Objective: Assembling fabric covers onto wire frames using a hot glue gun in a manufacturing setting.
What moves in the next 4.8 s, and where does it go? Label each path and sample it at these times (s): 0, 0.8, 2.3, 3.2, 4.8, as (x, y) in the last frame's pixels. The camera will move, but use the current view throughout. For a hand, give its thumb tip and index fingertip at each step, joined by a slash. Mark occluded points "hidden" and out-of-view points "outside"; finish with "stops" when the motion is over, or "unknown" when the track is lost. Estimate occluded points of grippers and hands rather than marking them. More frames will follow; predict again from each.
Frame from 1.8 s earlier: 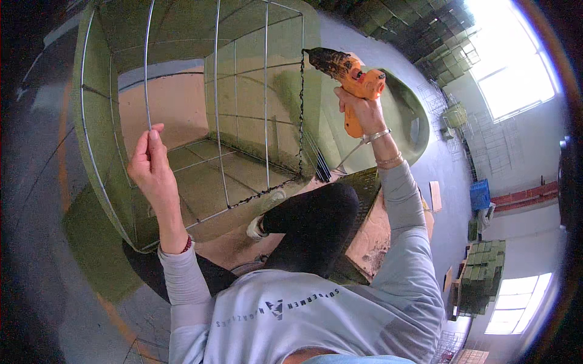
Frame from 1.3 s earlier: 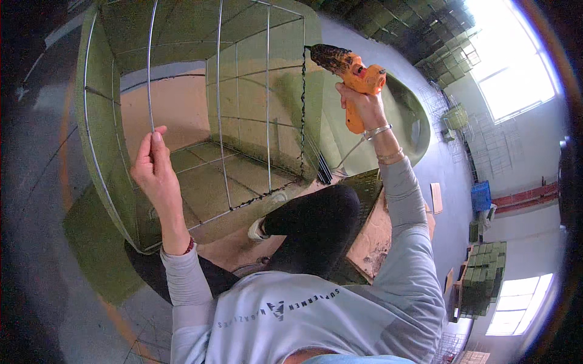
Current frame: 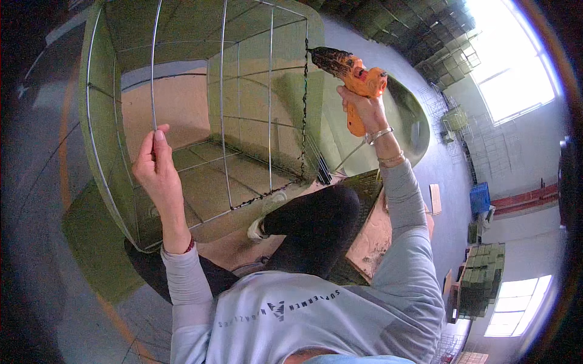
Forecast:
orange hot glue gun: (358, 78) (355, 123) (391, 215) stops
wire frame with green fabric cover: (202, 114) (199, 134) (161, 100) (176, 109) (173, 87)
left hand: (159, 132)/(167, 127) (157, 131)/(166, 126) (115, 119)/(119, 111) (124, 117)/(129, 109) (123, 76)/(128, 74)
right hand: (338, 90)/(344, 86) (341, 137)/(342, 131) (402, 242)/(396, 246) (341, 310)/(339, 312) (347, 301)/(347, 305)

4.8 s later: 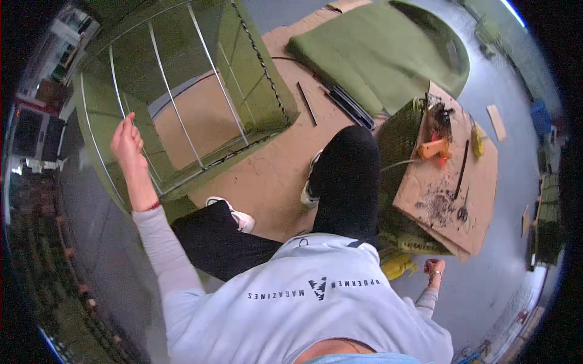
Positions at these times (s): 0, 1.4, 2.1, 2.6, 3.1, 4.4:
wire frame with green fabric cover: (178, 100) (184, 83) (160, 100) (160, 100) (160, 100) (155, 96)
left hand: (128, 115)/(133, 111) (158, 49)/(156, 44) (208, 95)/(160, 44) (180, 149)/(160, 77) (164, 183)/(156, 175) (165, 155)/(159, 149)
right hand: (423, 260)/(423, 264) (249, 88)/(244, 86) (216, 146)/(178, 86) (217, 94)/(176, 61) (287, 93)/(277, 88) (163, 110)/(163, 105)

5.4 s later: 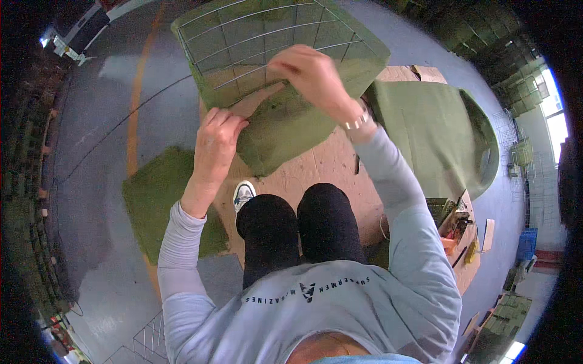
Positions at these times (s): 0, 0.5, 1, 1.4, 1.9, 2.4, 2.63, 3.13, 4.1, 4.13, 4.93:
wire frame with green fabric cover: (273, 77) (282, 76) (278, 78) (285, 75) (289, 75) (283, 71) (313, 65) (288, 67) (298, 69) (294, 66) (284, 71)
left hand: (244, 123)/(241, 121) (252, 123)/(246, 122) (225, 140)/(229, 127) (244, 132)/(236, 132) (252, 120)/(242, 122) (260, 120)/(251, 123) (275, 110)/(263, 116) (307, 107)/(300, 92) (336, 93)/(330, 81) (336, 92)/(329, 83) (334, 63)/(323, 64)
right hand: (281, 88)/(282, 79) (284, 102)/(301, 105) (289, 101)/(296, 97) (287, 104)/(286, 103) (287, 113)/(285, 106) (271, 102)/(278, 106) (266, 99)/(272, 100) (321, 85)/(330, 87) (357, 79)/(359, 77) (353, 78)/(357, 77) (363, 53)/(360, 49)

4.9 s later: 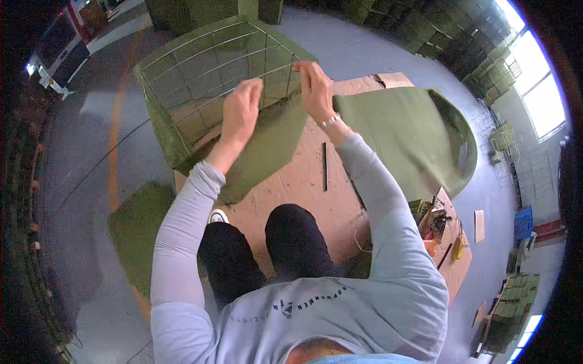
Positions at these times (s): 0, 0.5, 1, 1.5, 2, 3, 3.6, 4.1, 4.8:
wire frame with green fabric cover: (228, 105) (235, 99) (231, 103) (234, 99) (232, 102) (232, 100) (232, 102) (234, 105) (248, 106)
left hand: (269, 90)/(262, 92) (276, 111)/(267, 117) (219, 132)/(215, 125) (229, 129)/(219, 138) (243, 131)/(231, 136) (239, 130)/(228, 138) (254, 120)/(242, 134) (216, 149)/(206, 146) (264, 139)/(261, 136)
right hand: (299, 73)/(297, 70) (282, 103)/(290, 104) (255, 115)/(258, 111) (240, 117)/(251, 115) (290, 93)/(297, 96) (293, 107)/(286, 103) (267, 104)/(275, 104) (259, 113)/(269, 112) (291, 82)/(289, 81)

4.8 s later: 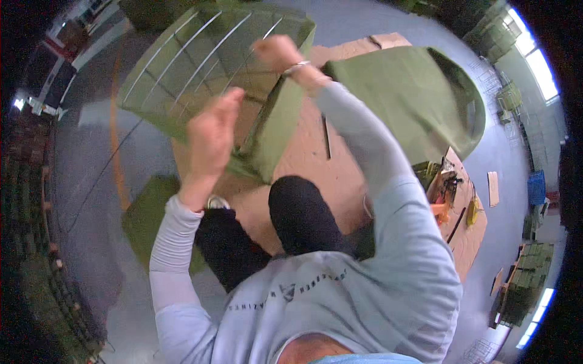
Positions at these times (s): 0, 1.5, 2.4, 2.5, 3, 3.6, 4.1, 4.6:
wire frame with green fabric cover: (223, 86) (234, 88) (228, 94) (227, 93) (224, 94) (226, 95) (217, 98) (217, 99)
left hand: (236, 117)/(235, 114) (251, 120)/(254, 110) (275, 106)/(269, 103) (273, 111)/(267, 112) (270, 118)/(266, 119) (265, 119)/(261, 119) (256, 99)/(258, 95) (249, 125)/(248, 119)
right hand: (262, 54)/(262, 53) (287, 110)/(286, 102) (287, 106)/(291, 106) (281, 111)/(284, 109) (277, 115)/(283, 111) (279, 115)/(279, 112) (274, 133)/(262, 118) (275, 123)/(269, 116)

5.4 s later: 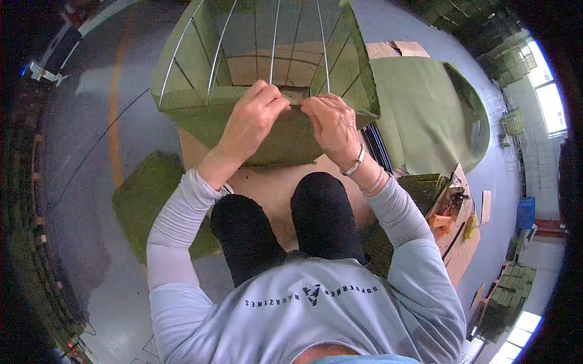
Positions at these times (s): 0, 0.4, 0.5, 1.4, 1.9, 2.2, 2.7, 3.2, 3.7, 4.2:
wire frame with green fabric cover: (266, 73) (264, 74) (271, 72) (276, 75) (275, 77) (276, 77) (280, 74) (273, 77) stops
left hand: (282, 109)/(287, 100) (274, 99)/(274, 95) (255, 92)/(257, 84) (271, 107)/(267, 101) (304, 112)/(304, 102) (307, 112)/(301, 107) (306, 110)/(301, 106) (304, 99)/(294, 99) (315, 100)/(298, 85) (329, 67)/(314, 79)
right hand: (310, 113)/(307, 107) (284, 106)/(285, 103) (287, 110)/(289, 106) (363, 105)/(358, 91) (364, 120)/(357, 113) (357, 117)/(356, 114) (332, 119)/(339, 111) (313, 96)/(322, 105) (296, 82)/(300, 84) (313, 87)/(321, 93)

